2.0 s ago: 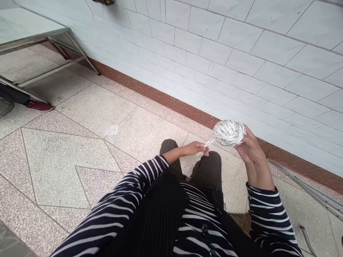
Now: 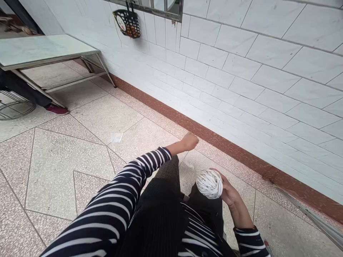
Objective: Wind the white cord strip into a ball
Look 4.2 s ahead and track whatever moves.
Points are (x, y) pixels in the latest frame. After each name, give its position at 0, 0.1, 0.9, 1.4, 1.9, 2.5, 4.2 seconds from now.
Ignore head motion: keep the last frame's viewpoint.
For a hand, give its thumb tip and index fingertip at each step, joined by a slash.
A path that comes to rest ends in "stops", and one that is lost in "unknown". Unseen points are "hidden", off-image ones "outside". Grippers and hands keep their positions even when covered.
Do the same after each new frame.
large white cord ball: (210, 183) (210, 180) (223, 160) (245, 154) (203, 174) (194, 196) (193, 136)
left hand: (202, 148)/(202, 150) (204, 155)/(209, 156) (201, 166)/(200, 171) (199, 167)/(195, 171) (200, 174)/(201, 178) (197, 173)/(198, 172) (201, 157)/(198, 163)
right hand: (215, 184)/(210, 170) (216, 179)/(211, 170) (230, 162)/(227, 154) (253, 155)/(245, 148) (204, 175)/(207, 164) (202, 193)/(199, 182) (197, 159)/(196, 161)

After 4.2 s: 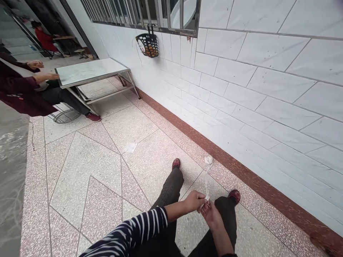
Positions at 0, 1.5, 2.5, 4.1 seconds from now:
small white cord bundle: (206, 202) (218, 228) (220, 223) hidden
left hand: (210, 201)/(205, 207) (208, 210)/(213, 210) (215, 221)/(209, 227) (193, 241)/(189, 247)
right hand: (207, 197)/(205, 198) (213, 239)/(212, 216) (220, 236)/(218, 220) unknown

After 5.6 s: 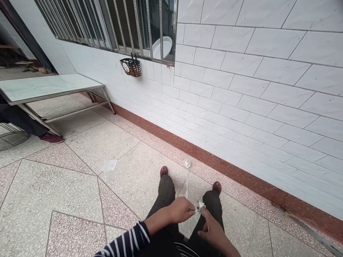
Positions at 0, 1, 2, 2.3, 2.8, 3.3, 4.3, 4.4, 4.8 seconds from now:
small white cord bundle: (200, 206) (199, 218) (213, 193) (197, 219) (206, 192) (200, 206) (205, 201) (207, 194) (205, 196)
left hand: (192, 214)/(188, 219) (198, 204)/(198, 209) (202, 217)/(198, 223) (199, 208)/(197, 212) (196, 211)/(194, 215) (194, 201)/(195, 204) (198, 197)/(199, 200) stops
right hand: (198, 234)/(198, 205) outside/(192, 225) (207, 216)/(210, 188) (198, 244)/(193, 224) (199, 214)/(203, 187) (204, 230)/(195, 202) (204, 227)/(200, 196) (205, 218)/(203, 187) (201, 215)/(200, 196)

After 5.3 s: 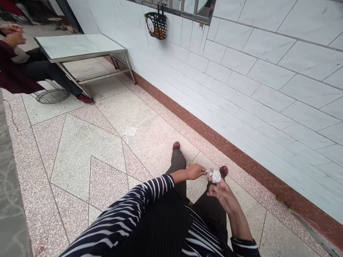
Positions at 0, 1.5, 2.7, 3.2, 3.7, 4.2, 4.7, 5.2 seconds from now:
small white cord bundle: (215, 176) (212, 172) (213, 169) (213, 166) (212, 168) (210, 171) (207, 171) (213, 171)
right hand: (214, 186)/(212, 171) (207, 186)/(208, 172) (216, 169)/(213, 169) (217, 165)/(214, 168) unknown

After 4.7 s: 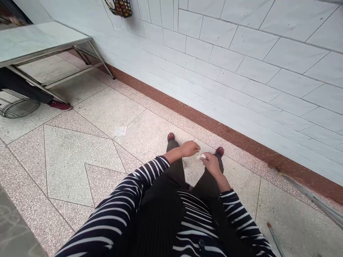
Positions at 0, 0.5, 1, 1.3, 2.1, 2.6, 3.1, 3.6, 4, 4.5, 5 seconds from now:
small white cord bundle: (202, 156) (208, 155) (207, 156) (215, 152) (206, 156) (221, 143) (248, 144) (242, 157) (241, 152) (221, 138) (220, 137)
left hand: (199, 152)/(198, 155) (201, 165)/(199, 170) (204, 154)/(204, 158) (203, 164)/(200, 169) (202, 158)/(200, 163) (202, 157)/(200, 162) (199, 144)/(198, 147) (206, 116)/(205, 121) (203, 127)/(205, 127) (221, 147)/(223, 142) (210, 141)/(210, 147)
right hand: (201, 157)/(202, 156) (206, 153)/(207, 155) (208, 156)/(207, 156) (212, 151)/(215, 153) (208, 159)/(209, 154) (218, 146)/(221, 141) (243, 148)/(253, 139) (239, 163)/(248, 154) (238, 156)/(245, 148) (221, 144)/(225, 136) (220, 142)/(223, 134)

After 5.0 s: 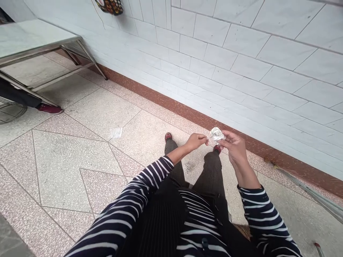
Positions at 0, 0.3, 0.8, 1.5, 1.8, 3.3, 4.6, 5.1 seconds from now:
small white cord bundle: (217, 134) (219, 135) (224, 127) (217, 137) (202, 157) (206, 153) (224, 136) (240, 148)
left hand: (207, 139)/(207, 145) (205, 138)/(206, 143) (197, 148)/(199, 153) (205, 150)/(203, 155) (199, 150)/(198, 153) (202, 144)/(203, 148) (196, 148)/(195, 153) (202, 119)/(198, 124)
right hand: (216, 139)/(219, 132) (218, 140)/(221, 132) (222, 131)/(226, 126) (216, 142)/(218, 140) (203, 161)/(204, 157) (207, 158)/(207, 153) (222, 140)/(221, 134) (235, 154)/(240, 139)

